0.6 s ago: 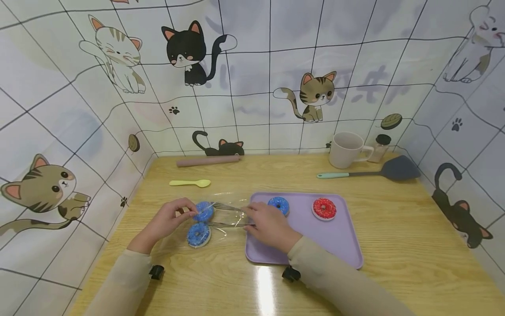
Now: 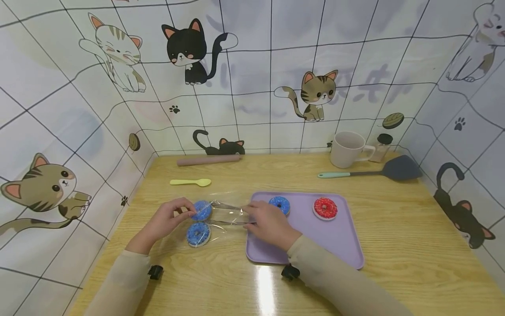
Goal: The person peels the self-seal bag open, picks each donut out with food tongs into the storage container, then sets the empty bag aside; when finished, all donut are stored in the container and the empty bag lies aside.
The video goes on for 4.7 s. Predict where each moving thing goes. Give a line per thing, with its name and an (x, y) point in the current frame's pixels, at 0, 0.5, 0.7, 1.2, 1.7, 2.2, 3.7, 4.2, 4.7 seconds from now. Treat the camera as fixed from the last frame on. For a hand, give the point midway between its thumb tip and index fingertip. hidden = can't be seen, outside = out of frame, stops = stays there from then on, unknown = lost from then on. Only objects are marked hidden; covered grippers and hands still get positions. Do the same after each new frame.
metal food tongs: (234, 215) (233, 215) (232, 214) (231, 215) (235, 214) (252, 218) (340, 232) (363, 236) (371, 241)
blue sprinkled donut: (202, 211) (202, 211) (202, 211) (200, 213) (204, 213) (219, 216) (300, 224) (321, 232) (328, 236)
right hand: (245, 218) (241, 216) (240, 216) (239, 217) (244, 217) (263, 221) (355, 236) (378, 240) (386, 243)

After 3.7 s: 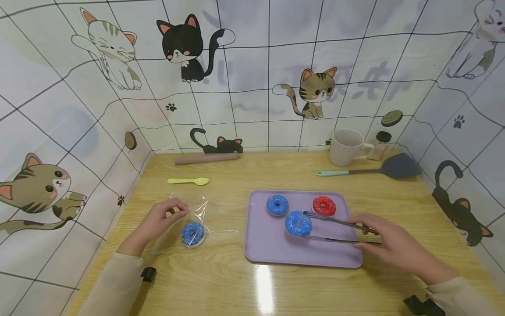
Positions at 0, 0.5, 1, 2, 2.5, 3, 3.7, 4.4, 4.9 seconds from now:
metal food tongs: (339, 231) (362, 235) (369, 239) (336, 230) (294, 219) (267, 220) (241, 225) (228, 228) (227, 229)
blue sprinkled donut: (298, 224) (319, 231) (326, 235) stops
right hand: (353, 235) (376, 239) (384, 242) (351, 235) (308, 224) (279, 222) (251, 225) (240, 227) (236, 228)

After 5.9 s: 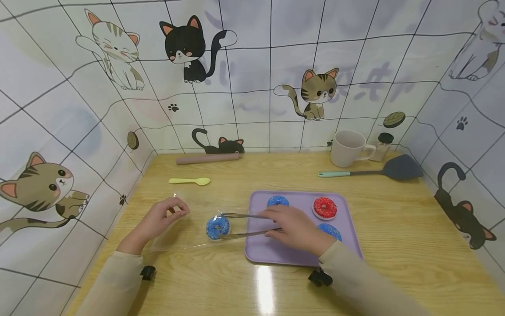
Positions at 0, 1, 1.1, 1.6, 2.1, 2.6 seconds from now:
metal food tongs: (252, 225) (314, 233) (316, 234) (318, 236) (343, 224) (377, 206)
blue donut with dark sprinkles: (218, 227) (278, 232) (280, 233) stops
left hand: (190, 213) (185, 214) (185, 215) (184, 218) (183, 223) (185, 223)
right hand: (264, 226) (330, 235) (331, 237) (334, 239) (354, 230) (392, 218)

